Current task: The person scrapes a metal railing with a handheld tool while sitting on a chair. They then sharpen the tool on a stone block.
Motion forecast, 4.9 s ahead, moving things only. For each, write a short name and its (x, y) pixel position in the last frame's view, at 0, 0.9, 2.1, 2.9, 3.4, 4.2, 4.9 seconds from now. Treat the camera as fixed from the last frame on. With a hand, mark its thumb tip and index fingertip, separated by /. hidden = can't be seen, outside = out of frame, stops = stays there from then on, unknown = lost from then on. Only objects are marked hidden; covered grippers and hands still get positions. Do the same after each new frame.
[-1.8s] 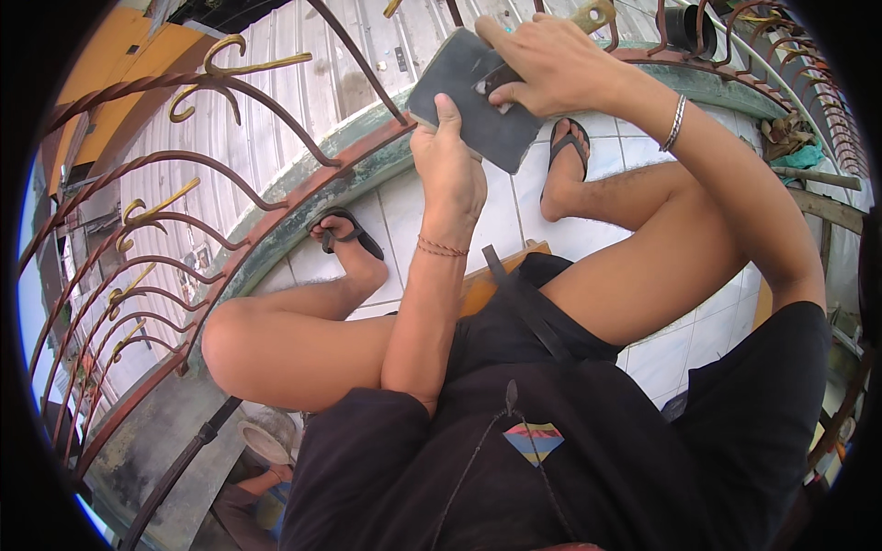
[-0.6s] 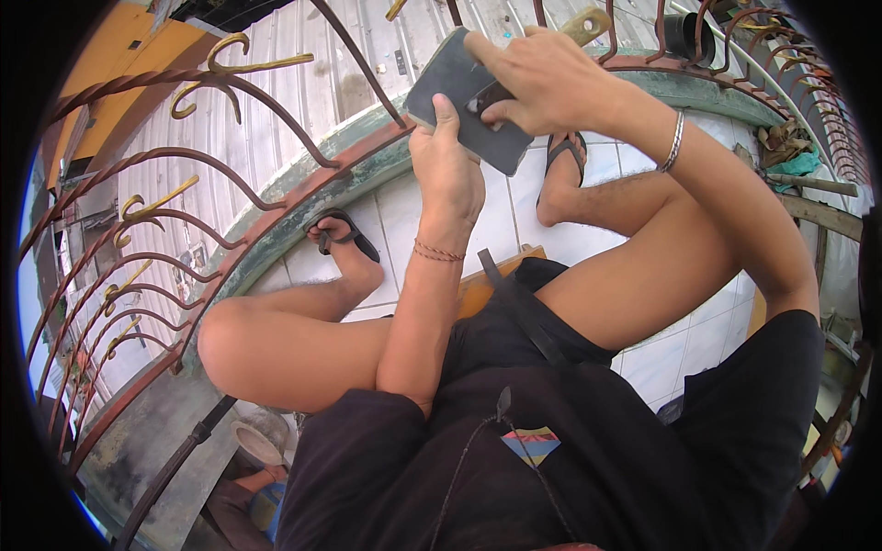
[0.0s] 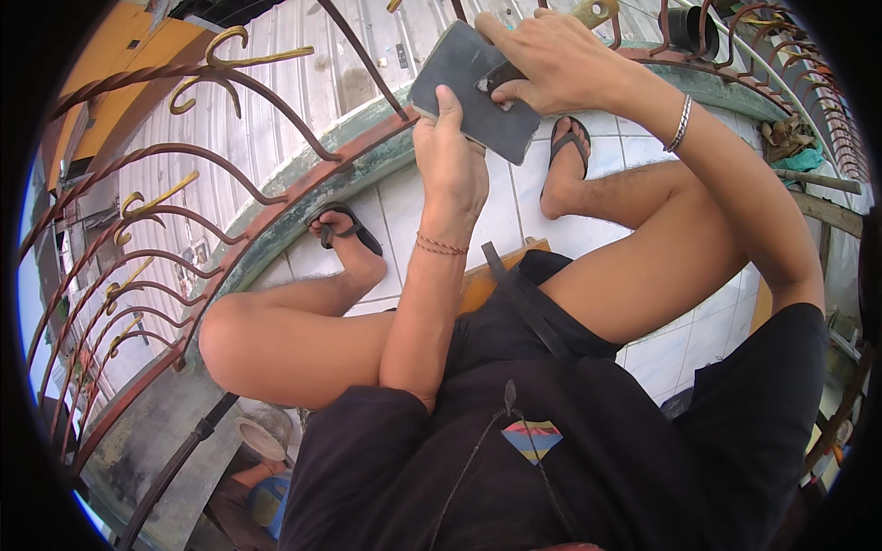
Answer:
dark gray sharpening block: (475, 91) (474, 91) (469, 89) (467, 87) (427, 73) (479, 106) (467, 92)
metal scraper with wooden handle: (540, 52) (538, 54) (535, 58) (527, 77) (496, 50) (496, 43) (499, 39)
left hand: (441, 87)/(464, 76) (439, 86)/(467, 76) (434, 85)/(463, 74) (439, 84)/(464, 77) (406, 80)/(395, 47) (475, 79)/(447, 45) (462, 71)/(437, 49)
right hand: (498, 107)/(488, 52) (498, 103)/(483, 45) (495, 100)/(482, 46) (491, 116)/(479, 61) (486, 56)/(489, 47) (475, 54)/(496, 37) (472, 48)/(496, 33)

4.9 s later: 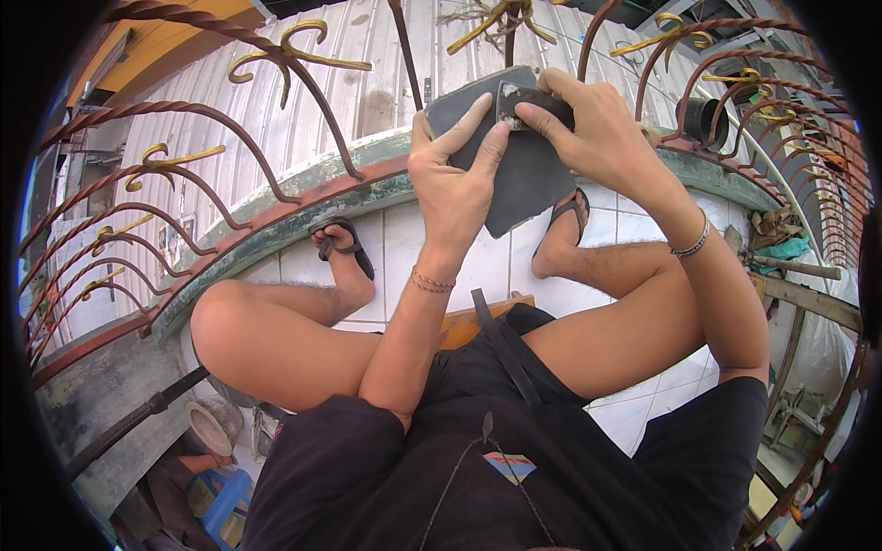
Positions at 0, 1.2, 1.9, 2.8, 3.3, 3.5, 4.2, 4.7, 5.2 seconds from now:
dark gray sharpening block: (507, 149) (479, 135) (475, 138) (492, 158) (494, 165) (492, 166) (484, 166) (490, 172) (487, 173)
metal scraper with wooden handle: (544, 107) (554, 127) (552, 127) (555, 143) (548, 164) (548, 161) (539, 189) (549, 173) (552, 153)
left hand: (508, 129)/(490, 103) (492, 134)/(489, 115) (444, 110)/(444, 105) (457, 117)/(480, 133) (459, 124)/(483, 144) (459, 123)/(482, 142) (455, 130)/(473, 138) stops
right hand: (521, 110)/(542, 101) (561, 149)/(524, 123) (546, 145)/(506, 105) (532, 158)/(501, 128) (522, 170)/(499, 138) (517, 180)/(496, 148) (509, 189)/(489, 153) (512, 168)/(498, 132) (512, 172)/(494, 140)

